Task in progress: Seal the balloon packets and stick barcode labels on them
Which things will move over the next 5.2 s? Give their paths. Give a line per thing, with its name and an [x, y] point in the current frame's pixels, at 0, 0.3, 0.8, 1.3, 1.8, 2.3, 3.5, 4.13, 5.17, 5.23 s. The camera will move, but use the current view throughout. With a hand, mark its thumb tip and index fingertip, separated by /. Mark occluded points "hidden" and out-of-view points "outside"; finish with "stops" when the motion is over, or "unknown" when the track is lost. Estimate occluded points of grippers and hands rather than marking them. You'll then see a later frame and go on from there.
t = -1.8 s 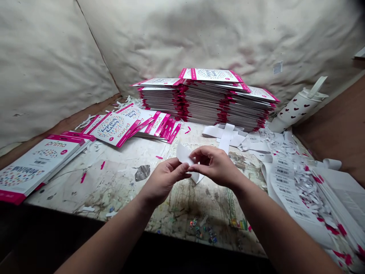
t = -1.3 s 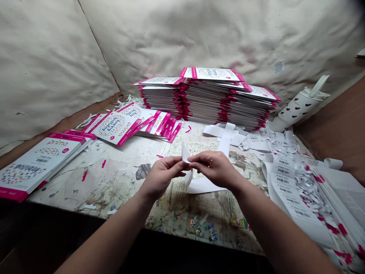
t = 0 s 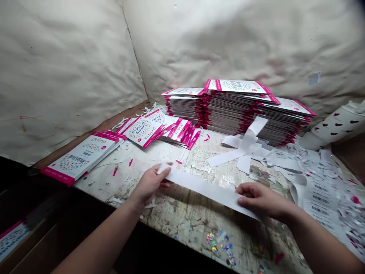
stack of pink and white balloon packets: [145, 128] [145, 128] [153, 126] [159, 120] [177, 102] [264, 112] [247, 156] [257, 158] [259, 190] [259, 192]
pink and white balloon packet: hidden hidden hidden hidden hidden hidden hidden hidden [175, 118] [184, 127]
left hand: [168, 164]/[166, 161] [138, 146]/[142, 130] [161, 139]/[164, 125] [161, 131]/[169, 122] [165, 117]/[169, 107] [274, 165]/[261, 128] [234, 127]/[229, 120] [160, 157]/[166, 141] [187, 112]/[184, 110] [200, 120]/[196, 116]
right hand: [235, 201]/[237, 202] [236, 189]/[235, 176] [250, 193]/[247, 187] [248, 192]/[246, 189] [232, 182]/[229, 175] unknown

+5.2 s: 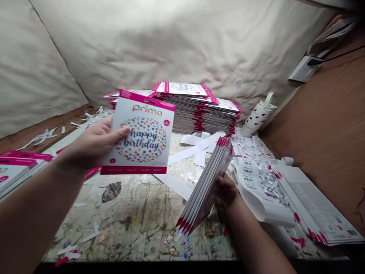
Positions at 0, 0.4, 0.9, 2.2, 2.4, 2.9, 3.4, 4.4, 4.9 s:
white paper strip: [180, 187] [180, 187] [174, 184] [160, 193] [160, 193] [160, 193] [160, 193] [211, 191] [212, 195]
stack of pink and white balloon packets: [205, 184] [211, 175] [250, 167] [186, 183] stops
pink and white balloon packet: [140, 135] [103, 137] [124, 134] stops
long sheet of barcode labels: [253, 181] [253, 181] [253, 181] [253, 181] [263, 195] [263, 190] [263, 184] [253, 193] [253, 193]
barcode sticker: hidden hidden hidden hidden hidden hidden [280, 195] [213, 167] [210, 167]
left hand: [135, 128]/[137, 123] [102, 124]/[105, 122] [168, 205]/[177, 184] [184, 191]/[186, 184] [248, 194]/[247, 206] [274, 188]/[272, 183] [272, 185]/[274, 182] [150, 202]/[143, 198] [151, 197]/[143, 200]
right hand: [216, 179]/[211, 173] [219, 174]/[217, 172] [253, 173]/[251, 175] [291, 190]/[297, 199] [276, 194]/[281, 194] [279, 202]/[280, 196] [289, 204]/[287, 194] [223, 197]/[217, 168] [219, 201]/[214, 170]

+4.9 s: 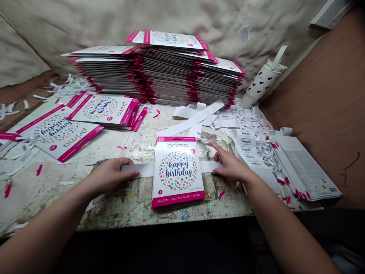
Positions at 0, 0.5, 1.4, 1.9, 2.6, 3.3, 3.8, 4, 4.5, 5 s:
white paper strip: [206, 166] [205, 160] [173, 163] [176, 166] [170, 167] [172, 171] [171, 168] [171, 171] outside hidden
stack of pink and white balloon packets: [178, 170] [178, 170] [175, 173] [175, 174] [178, 170] [177, 170] [175, 171] [177, 172] outside outside
barcode sticker: [205, 139] [218, 126] [178, 146] [177, 153] [183, 158] [180, 163] [180, 164] [178, 163] hidden hidden
right hand: [214, 171]/[210, 143] [218, 154]/[222, 131] [187, 180]/[181, 155] [187, 185]/[179, 158] [189, 156]/[193, 156] [185, 170]/[183, 161] [194, 164]/[190, 161] [187, 159]/[185, 159] [159, 163]/[155, 163] [179, 137]/[172, 133]

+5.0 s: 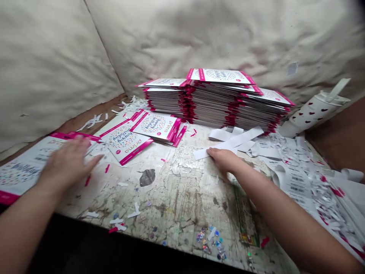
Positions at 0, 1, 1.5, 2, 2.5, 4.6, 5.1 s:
white paper strip: [229, 143] [195, 172] [228, 175] [228, 176] [227, 178] [307, 198] [307, 198]
stack of pink and white balloon packets: [124, 141] [125, 136] [129, 137] [131, 135] hidden [295, 219] [285, 188]
right hand: [216, 158]/[208, 152] [205, 181]/[196, 177] [229, 179]/[233, 168] unknown

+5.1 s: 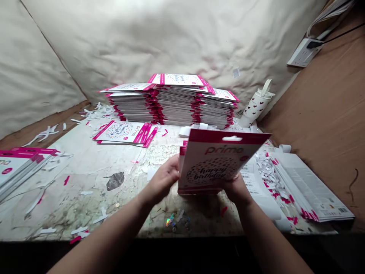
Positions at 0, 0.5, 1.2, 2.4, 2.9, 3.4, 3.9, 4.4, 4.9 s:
white paper strip: [224, 163] [224, 163] [224, 163] [163, 177] [169, 175] [169, 175] [169, 175] [166, 176] [163, 178]
stack of pink and white balloon packets: [216, 161] [215, 182] [213, 181] [192, 170] stops
long sheet of barcode labels: [255, 186] [255, 186] [255, 186] [255, 186] [274, 173] [276, 173] [263, 172] [249, 180] [249, 180]
barcode sticker: hidden hidden hidden hidden [268, 181] [261, 180] [258, 196] [208, 152] [209, 149]
left hand: [180, 166]/[192, 159] [192, 220]/[167, 151] [171, 204]/[181, 163] [152, 194]/[154, 176] [256, 170]/[257, 190] [268, 170]/[268, 168] [259, 151]/[259, 162] [157, 181]/[155, 170] [155, 189]/[148, 184]
right hand: [214, 183]/[215, 168] [219, 204]/[230, 166] [214, 197]/[224, 171] [226, 171]/[232, 156] [276, 185]/[282, 176] [271, 183]/[275, 182] [275, 211]/[278, 196] [213, 173]/[207, 149] [218, 171]/[215, 150]

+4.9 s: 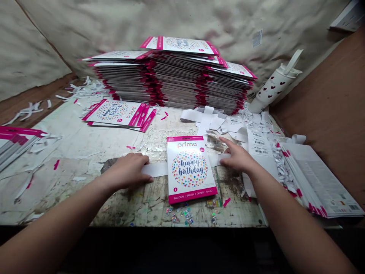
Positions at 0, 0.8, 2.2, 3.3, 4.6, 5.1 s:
white paper strip: [160, 169] [181, 161] [184, 167] [185, 168] hidden hidden
stack of pink and white balloon packets: [190, 168] [185, 169] [188, 167] [187, 166] outside outside
barcode sticker: [213, 135] [183, 145] [191, 161] [190, 162] hidden hidden
left hand: [152, 178]/[144, 172] [185, 162]/[182, 164] [195, 190]/[188, 168] [194, 193]/[194, 173] outside [100, 138]/[95, 123]
right hand: [222, 160]/[219, 137] [191, 179]/[187, 150] [202, 178]/[195, 154] [198, 171]/[197, 160] [167, 160]/[164, 161] [202, 129]/[210, 131]

